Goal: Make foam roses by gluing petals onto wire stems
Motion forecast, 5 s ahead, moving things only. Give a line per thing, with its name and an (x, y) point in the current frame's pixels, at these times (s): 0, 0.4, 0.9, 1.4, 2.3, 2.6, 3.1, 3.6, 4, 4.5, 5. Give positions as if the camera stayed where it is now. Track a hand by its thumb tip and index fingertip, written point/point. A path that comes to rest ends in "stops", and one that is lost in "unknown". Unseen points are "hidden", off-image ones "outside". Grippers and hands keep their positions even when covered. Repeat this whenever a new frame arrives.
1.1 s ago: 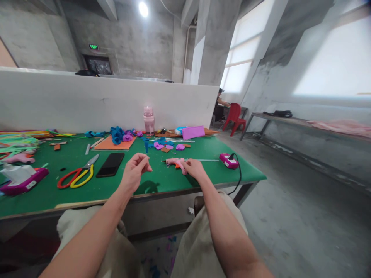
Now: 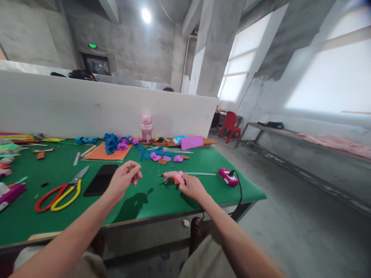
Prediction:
pink hot glue gun: (175, 178) (180, 171) (178, 173) (178, 173) (178, 173) (178, 173) (178, 173) (178, 173) (178, 173) (178, 173) (182, 176)
wire stem with blue foam tip: (142, 156) (140, 162) (142, 162) (141, 161) (135, 159) (136, 162) (139, 164) (139, 165) (133, 167) (144, 171) (149, 176)
purple foam petal: (155, 157) (155, 157) (155, 157) (155, 157) (154, 158) (152, 180) (151, 181) (151, 178) (152, 176) (151, 187) (150, 193)
purple foam petal: hidden hidden hidden hidden (154, 158) (152, 180) (151, 181) (152, 178) stops
left hand: (142, 167)/(139, 169) (141, 171)/(139, 174) (142, 170)/(141, 175) (140, 169)/(140, 173) (136, 166)/(134, 170) (137, 169)/(135, 172) (140, 172)/(139, 172) (141, 172)/(140, 174) (146, 171)/(145, 179) (152, 183)/(150, 185) (152, 190)/(148, 191)
right hand: (182, 185)/(181, 181) (187, 179)/(186, 176) (179, 154)/(180, 157) (153, 163)/(156, 158) (159, 161)/(156, 161) (163, 180)/(158, 180) (155, 179)/(154, 180) (156, 174)/(155, 175) (157, 174)/(157, 176) (150, 187)/(154, 189) (188, 180)/(192, 181)

